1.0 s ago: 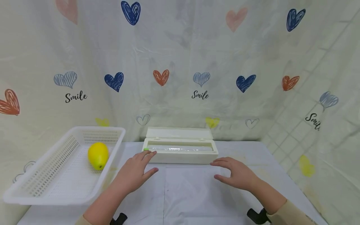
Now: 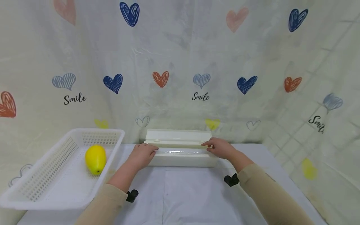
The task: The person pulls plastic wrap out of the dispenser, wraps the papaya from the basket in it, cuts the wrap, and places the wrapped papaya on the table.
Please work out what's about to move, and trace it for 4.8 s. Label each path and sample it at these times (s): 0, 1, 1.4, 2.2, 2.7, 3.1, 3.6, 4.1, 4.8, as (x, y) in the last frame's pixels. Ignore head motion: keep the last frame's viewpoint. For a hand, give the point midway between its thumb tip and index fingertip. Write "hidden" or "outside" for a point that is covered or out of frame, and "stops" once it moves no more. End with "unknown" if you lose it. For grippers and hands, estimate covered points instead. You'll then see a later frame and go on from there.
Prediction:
left hand: (161, 151) (161, 150) (162, 151) (162, 150) (162, 148) (161, 150) (161, 146) (161, 143) (160, 140)
right hand: (209, 149) (209, 148) (211, 145) (212, 142) (213, 143) (212, 146) (213, 143) (214, 140) (215, 137)

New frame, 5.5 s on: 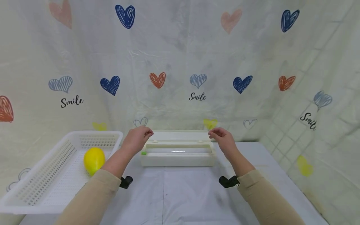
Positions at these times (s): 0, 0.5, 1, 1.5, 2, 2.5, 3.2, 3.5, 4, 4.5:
clear plastic wrap sheet: (180, 142) (180, 141) (179, 140) (180, 138) (180, 135) (180, 133) (180, 130) (180, 129) (181, 127) (181, 126)
left hand: (157, 136) (157, 133) (156, 129) (157, 126) (155, 121) (154, 117) (153, 110) (152, 108) (151, 104) (150, 102)
right hand: (214, 133) (215, 130) (217, 127) (218, 125) (220, 120) (220, 115) (221, 107) (222, 106) (223, 103) (226, 101)

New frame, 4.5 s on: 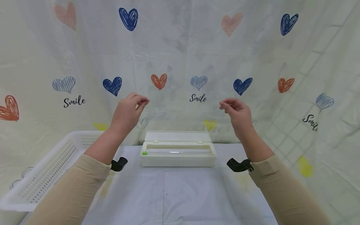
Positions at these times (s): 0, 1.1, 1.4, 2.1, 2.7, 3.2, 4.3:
clear plastic wrap sheet: (182, 126) (185, 157) (185, 170) (183, 188) (182, 190) (182, 192) (182, 194)
left hand: (152, 103) (153, 166) (152, 195) outside outside outside (110, 153)
right hand: (226, 102) (241, 157) (242, 185) (231, 223) (223, 224) (218, 217) (224, 162)

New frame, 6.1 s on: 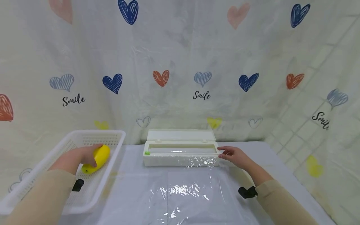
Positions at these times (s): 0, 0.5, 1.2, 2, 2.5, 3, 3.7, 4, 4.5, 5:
yellow papaya: (97, 159) (97, 158) (93, 157) (106, 142) (145, 150) (177, 168) (183, 178) stops
left hand: (103, 156) (105, 156) (101, 153) (111, 141) (148, 152) (180, 172) (186, 180) (185, 178) (184, 179) (177, 181)
right hand: (223, 153) (223, 153) (223, 153) (223, 153) (223, 154) (223, 154) (223, 154) (224, 154) (226, 154) (228, 161)

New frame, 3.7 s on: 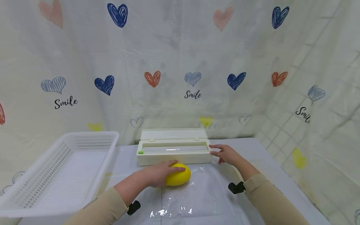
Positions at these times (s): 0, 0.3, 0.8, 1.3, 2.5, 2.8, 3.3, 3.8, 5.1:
clear plastic wrap sheet: (180, 191) (180, 191) (180, 191) (180, 191) (179, 191) (179, 191) (178, 189) (177, 186) (176, 180)
left hand: (178, 176) (177, 175) (176, 176) (169, 177) (147, 222) (147, 220) (147, 212) (148, 206) (149, 193)
right hand: (215, 151) (215, 151) (217, 150) (219, 157) (216, 218) (216, 218) (216, 213) (217, 205) (212, 208)

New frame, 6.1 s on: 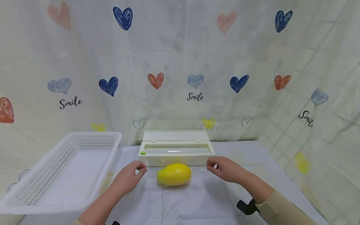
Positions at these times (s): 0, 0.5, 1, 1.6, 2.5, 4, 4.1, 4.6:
yellow papaya: (174, 174) (174, 174) (174, 174) (174, 174) (175, 170) (173, 168) stops
clear plastic wrap sheet: (177, 173) (177, 169) (177, 169) (176, 169) (176, 169) (175, 168) (175, 168) (176, 165)
left hand: (151, 171) (153, 166) (156, 171) (153, 167) (175, 173) (176, 168) stops
right hand: (213, 171) (210, 163) (208, 167) (208, 168) (192, 171) (184, 171) (184, 170) (185, 166)

